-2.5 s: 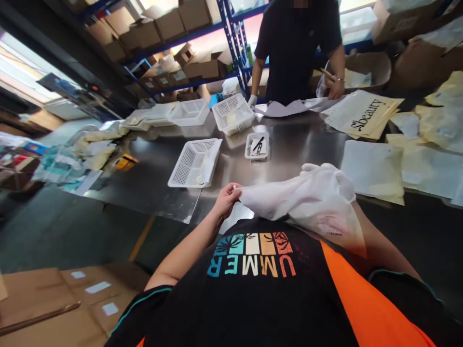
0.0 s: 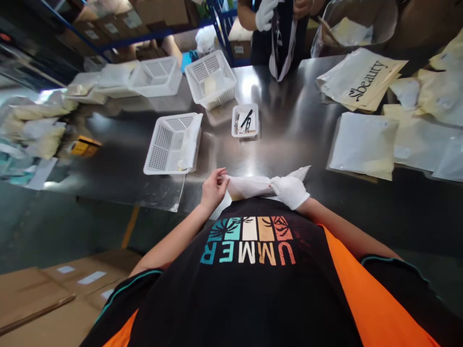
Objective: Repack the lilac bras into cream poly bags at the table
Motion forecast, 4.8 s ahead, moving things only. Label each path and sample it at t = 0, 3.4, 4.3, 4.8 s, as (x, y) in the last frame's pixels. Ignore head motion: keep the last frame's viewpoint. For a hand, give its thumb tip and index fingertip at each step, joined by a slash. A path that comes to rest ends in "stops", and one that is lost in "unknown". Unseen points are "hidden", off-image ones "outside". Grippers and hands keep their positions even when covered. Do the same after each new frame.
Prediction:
cream poly bag: (260, 186) (286, 183) stops
lilac bra: hidden (239, 175) (235, 159) (223, 158)
clear plastic cup insert: hidden (263, 150) (338, 134) (311, 180)
left hand: (230, 178)/(227, 171) (226, 167)/(242, 163) (207, 170)/(213, 168) (198, 163)/(201, 164)
right hand: (272, 184)/(274, 185) (269, 151)/(267, 135) (329, 163)/(334, 162) (317, 171)/(329, 175)

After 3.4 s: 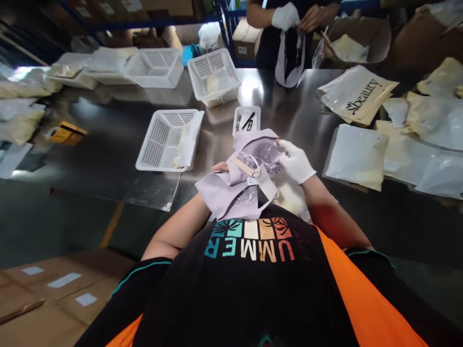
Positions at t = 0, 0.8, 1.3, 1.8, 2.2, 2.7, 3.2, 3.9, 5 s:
lilac bra: (242, 178) (240, 162) (228, 160) (225, 144) (204, 156) (214, 184) (194, 196) (206, 177) (233, 178)
clear plastic cup insert: (265, 154) (337, 145) (309, 187) (306, 173) stops
left hand: (230, 169)/(247, 166) (211, 171)/(217, 169) (202, 164)/(204, 164) (209, 166)/(217, 153) (179, 181)/(189, 157) (197, 178)/(212, 177) (190, 200)/(207, 184) (193, 169)/(199, 160) (214, 172)/(213, 176)
right hand: (274, 156)/(273, 140) (328, 172)/(334, 172) (316, 178)/(327, 183) (251, 185)/(251, 175) (241, 183)/(242, 175) (211, 179)/(228, 180) (200, 178)/(226, 191) (236, 197)/(241, 206) (249, 175)/(252, 169)

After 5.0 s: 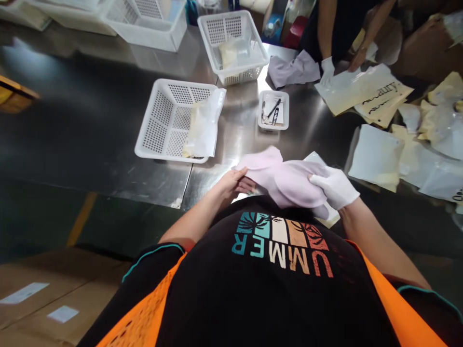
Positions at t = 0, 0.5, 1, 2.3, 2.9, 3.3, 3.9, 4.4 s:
lilac bra: (282, 179) (253, 159) (256, 165) hidden (246, 183) (249, 181) stops
clear plastic cup insert: (326, 172) (326, 172) (326, 172) (326, 172) (321, 178) (307, 181) (273, 183) (272, 183)
clear plastic cup insert: hidden hidden hidden hidden hidden hidden (279, 140) (280, 168)
left hand: (252, 170)/(248, 174) (254, 160)/(260, 159) (241, 157)/(247, 147) unknown
right hand: (306, 178)/(303, 170) (314, 114)/(296, 129) (284, 170)/(282, 177) unknown

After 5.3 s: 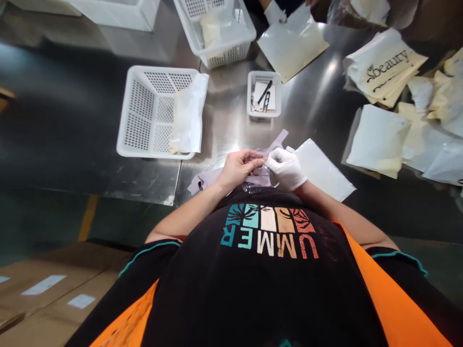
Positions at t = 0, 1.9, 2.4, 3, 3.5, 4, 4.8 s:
lilac bra: (231, 173) (240, 175) (240, 173) (242, 169) (245, 169) stops
clear plastic cup insert: (257, 173) (225, 182) (225, 181) (228, 179) hidden hidden hidden
clear plastic cup insert: (263, 168) (254, 173) (253, 172) (258, 170) hidden hidden hidden
left hand: (269, 160)/(262, 159) (197, 184)/(191, 182) (200, 185)/(192, 181) (190, 191)/(181, 191) (240, 181)/(244, 160) (243, 177)/(244, 172) (243, 180)/(244, 181)
right hand: (262, 157)/(270, 165) (288, 149)/(289, 147) (282, 147)/(282, 146) (294, 139)/(296, 135) (259, 181)/(255, 184) (278, 184)/(276, 186) (269, 180)/(266, 183)

